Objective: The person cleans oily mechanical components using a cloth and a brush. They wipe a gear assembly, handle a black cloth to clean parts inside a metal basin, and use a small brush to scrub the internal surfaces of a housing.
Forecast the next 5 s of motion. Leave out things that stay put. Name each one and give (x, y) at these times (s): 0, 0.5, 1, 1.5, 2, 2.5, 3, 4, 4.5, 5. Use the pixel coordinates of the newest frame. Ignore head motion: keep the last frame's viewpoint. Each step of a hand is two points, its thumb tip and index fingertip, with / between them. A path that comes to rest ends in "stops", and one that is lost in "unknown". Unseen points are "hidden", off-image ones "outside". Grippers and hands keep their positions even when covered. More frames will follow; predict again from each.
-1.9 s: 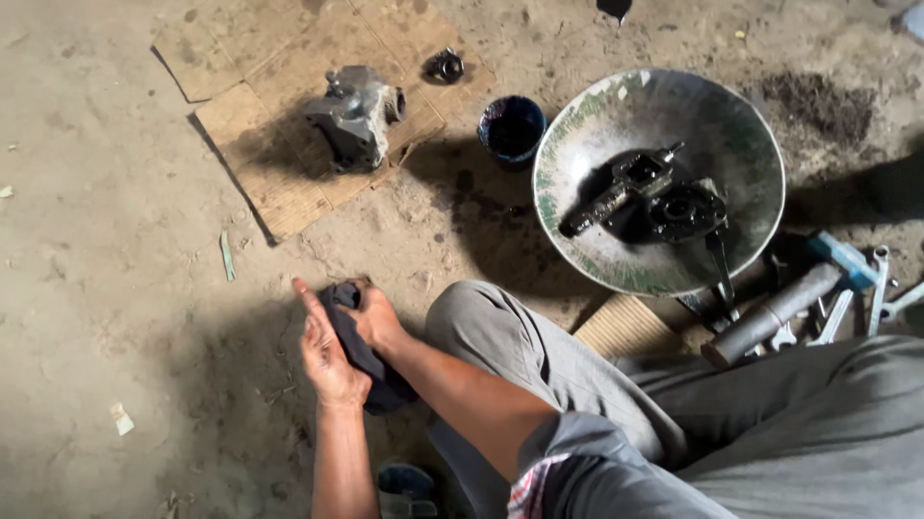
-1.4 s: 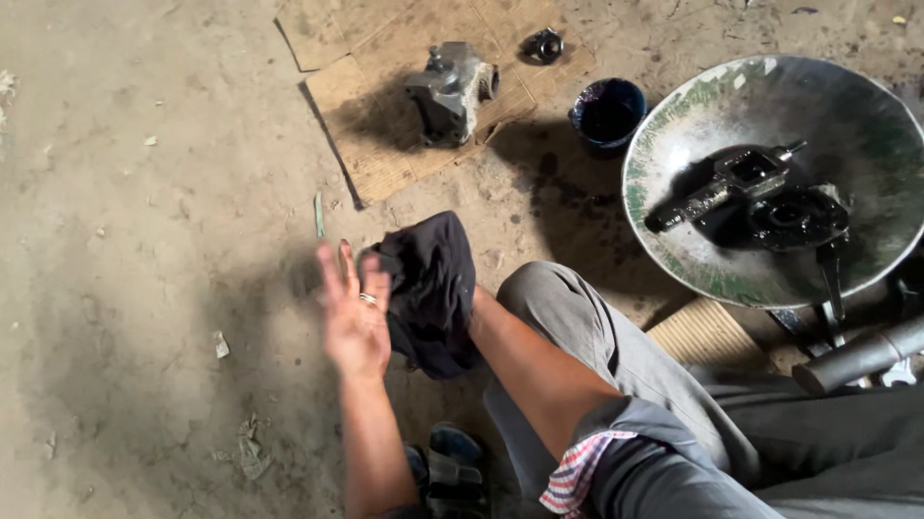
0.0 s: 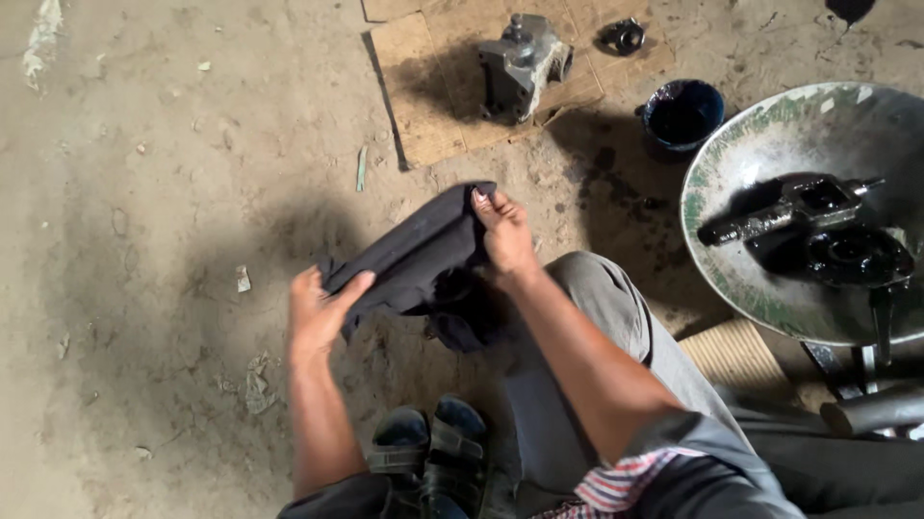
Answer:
large black cloth: (419, 264) (388, 275) (406, 281) (457, 263) (447, 294) (464, 271) (453, 302) (433, 273) (372, 289) (431, 268)
left hand: (360, 273)/(344, 267) (381, 269)/(355, 189) (359, 230)/(363, 222) (402, 268)/(390, 246) (438, 245)/(442, 231) (431, 268)/(426, 253) (435, 276)/(429, 259) (388, 215)/(381, 237) (182, 259)/(197, 290) (440, 281)/(436, 258)
right hand: (476, 191)/(477, 199) (417, 266)/(400, 181) (457, 244)/(428, 179) (464, 174)/(463, 174) (457, 242)/(438, 186) (504, 210)/(493, 189) (461, 248)/(460, 239) (417, 298)/(428, 304) (517, 186)/(537, 212) (456, 204)/(461, 206)

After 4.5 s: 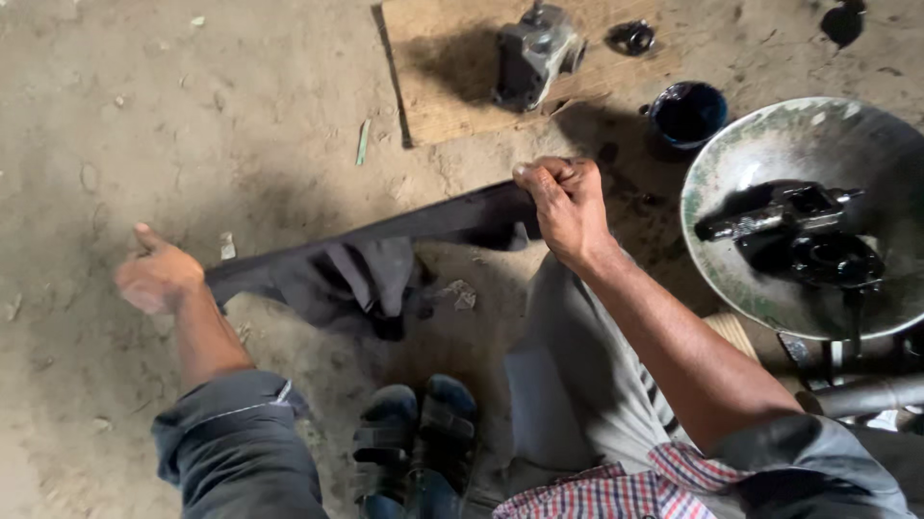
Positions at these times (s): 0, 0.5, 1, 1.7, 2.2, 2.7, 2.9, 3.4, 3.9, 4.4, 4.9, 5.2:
large black cloth: (361, 271) (426, 253) (420, 275) (426, 299) (415, 308) (419, 306) (422, 305) (419, 304) (374, 266) (373, 236) (358, 249) (324, 268)
black cloth strip: hidden hidden hidden hidden hidden hidden hidden hidden hidden (481, 201) (585, 350) (690, 330)
left hand: (149, 223)/(164, 259) (431, 267)/(429, 243) (425, 256)/(420, 249) (425, 280)/(422, 261) (418, 271)/(413, 265) (414, 273)/(415, 269) (419, 278)/(418, 273) (411, 275)/(408, 272) (295, 247)/(289, 247) (309, 214)/(322, 219) (209, 221)/(221, 228) (224, 205)/(246, 217)
right hand: (526, 175)/(543, 204) (463, 188)/(465, 191) (473, 249)/(454, 215) (442, 265)/(440, 257) (431, 289)/(429, 256) (433, 281)/(432, 266) (437, 270)/(433, 267) (427, 277)/(439, 269) (524, 257)/(529, 282) (496, 202)/(514, 194) (674, 398)/(676, 369) outside

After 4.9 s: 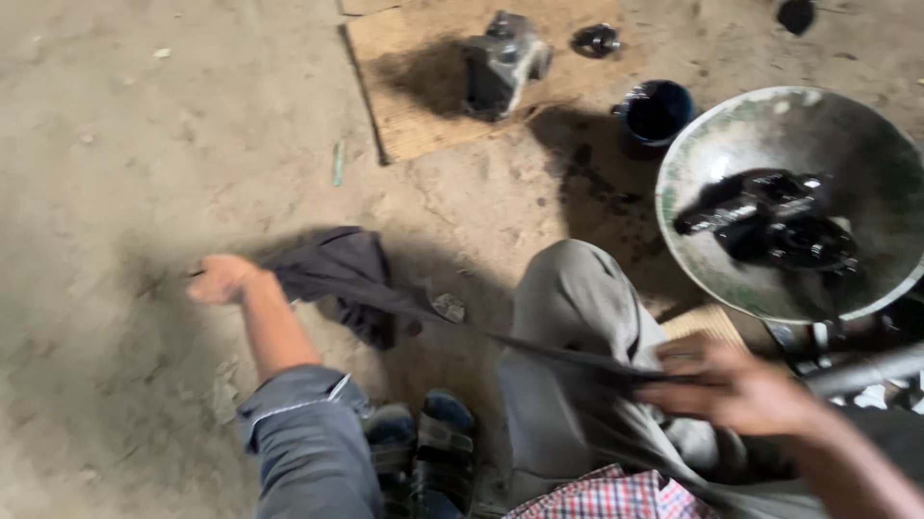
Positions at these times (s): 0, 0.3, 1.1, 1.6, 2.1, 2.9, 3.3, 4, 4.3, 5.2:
large black cloth: (344, 277) (310, 301) (366, 291) stops
black cloth strip: (577, 363) (676, 334) outside outside hidden hidden hidden hidden hidden hidden
round metal housing cover: (811, 244) (811, 244) (811, 244) (782, 242) (734, 250) (745, 209) (739, 173) (726, 146) (731, 140) (733, 132)
small black-handled brush: (833, 296) (833, 296) (833, 296) (833, 296) (833, 296) (818, 260) (892, 245) (783, 205) (780, 207) (801, 184)
left hand: (188, 263)/(202, 269) (203, 247)/(227, 257) (533, 276)/(526, 261) (770, 241)/(741, 255) (725, 252)/(723, 251) (729, 195)/(718, 197) (719, 175)/(705, 173) (695, 176)/(685, 168) (702, 161)/(692, 156) (709, 150)/(700, 144)
right hand: (667, 404)/(667, 374) outside outside outside (878, 269)/(875, 261) (813, 258)/(818, 246) (870, 239)/(871, 228) (767, 202)/(774, 193) (771, 214)/(774, 206) (795, 183)/(797, 173)

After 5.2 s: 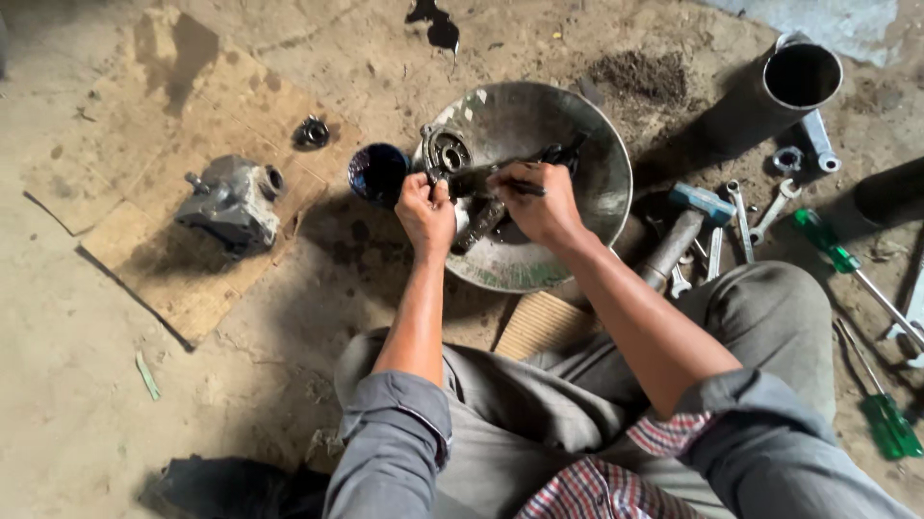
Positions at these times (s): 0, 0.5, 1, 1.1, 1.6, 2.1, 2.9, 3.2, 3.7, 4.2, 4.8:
round metal housing cover: (448, 156) (452, 151) (453, 158) (448, 159) (450, 162) (447, 155) (468, 188) (472, 193) (466, 177) (475, 191) (471, 192)
small black-handled brush: (498, 182) (493, 194) (500, 201) (507, 194) (503, 201) (539, 238) (512, 176) (505, 166) (558, 216) (517, 167) (512, 163)
left hand: (442, 178)/(432, 178) (444, 177)/(433, 175) (445, 185)/(433, 184) (443, 182)/(432, 181) (443, 185)/(432, 184) (434, 176)/(426, 172) (448, 187)/(447, 191) (449, 186)/(444, 187) (443, 171)/(446, 176) (448, 177)/(442, 182) (444, 176)/(440, 184)
right hand: (496, 182)/(491, 174) (499, 205)/(489, 194) (505, 212)/(498, 202) (508, 210)/(499, 202) (513, 228)/(495, 212) (545, 247)/(531, 234) (500, 176)/(500, 168) (501, 169)/(506, 164) (560, 213)/(563, 205) (509, 166)/(509, 164) (498, 155)/(504, 162)

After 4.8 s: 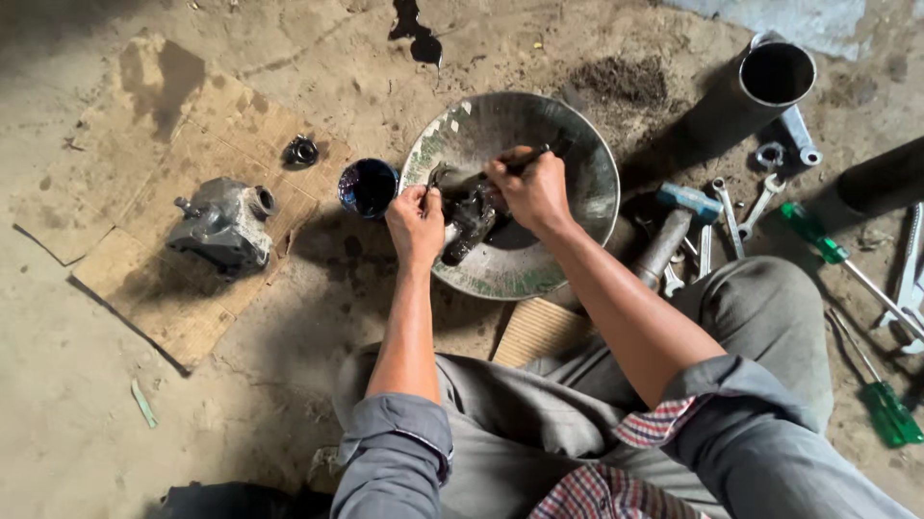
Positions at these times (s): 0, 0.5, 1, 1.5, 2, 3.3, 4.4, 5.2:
round metal housing cover: (462, 199) (456, 182) (461, 199) (457, 194) (452, 194) (446, 204) stops
small black-handled brush: (501, 169) (546, 213) (501, 186) (492, 179) (481, 179) (528, 200) (524, 212) (544, 237)
left hand: (434, 184)/(430, 193) (425, 172)/(422, 181) (435, 182)/(432, 190) (434, 180)/(431, 194) (432, 186)/(430, 191) (393, 181)/(444, 173) (429, 193)/(439, 182) (415, 193)/(438, 183)
right hand: (485, 162)/(492, 168) (545, 215)/(547, 205) (490, 193)/(478, 180) (485, 185)/(478, 172) (478, 184)/(475, 169) (512, 208)/(517, 196) (513, 208)/(511, 202) (539, 239)/(535, 217)

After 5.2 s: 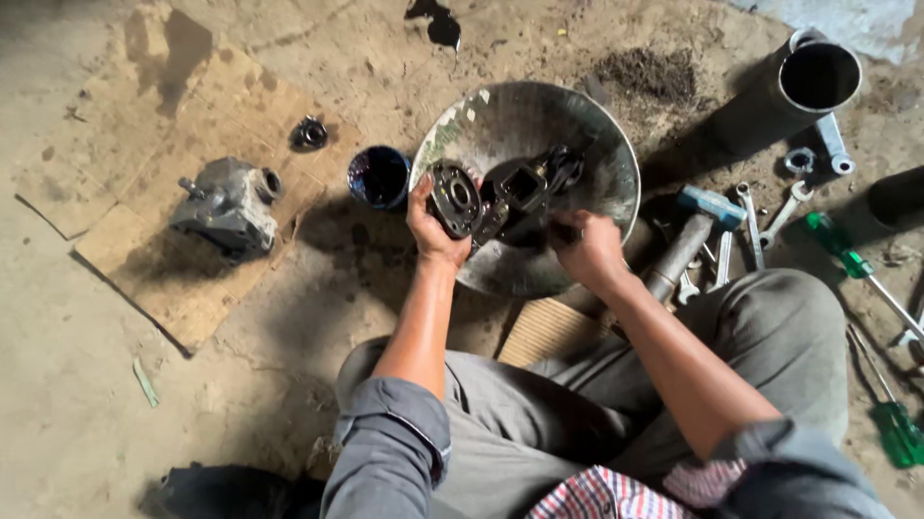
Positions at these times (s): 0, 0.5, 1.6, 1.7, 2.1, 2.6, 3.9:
round metal housing cover: (455, 198) (457, 200) (454, 188) (454, 195) (459, 199) (457, 196) (462, 176)
small black-handled brush: (556, 229) (511, 197) (556, 215) (552, 200) (517, 220) (519, 221) (554, 212)
left hand: (425, 178)/(449, 168) (424, 166)/(457, 165) (422, 169)/(449, 158) (430, 173)/(448, 165) (437, 172)/(448, 166) (427, 167)/(446, 168) (435, 150)/(467, 156)
right hand: (551, 231)/(548, 208) (492, 204)/(482, 182) (546, 217)/(544, 194) (537, 212)/(536, 187) (501, 226)/(493, 206) (503, 224)/(498, 205) (551, 217)/(545, 196)

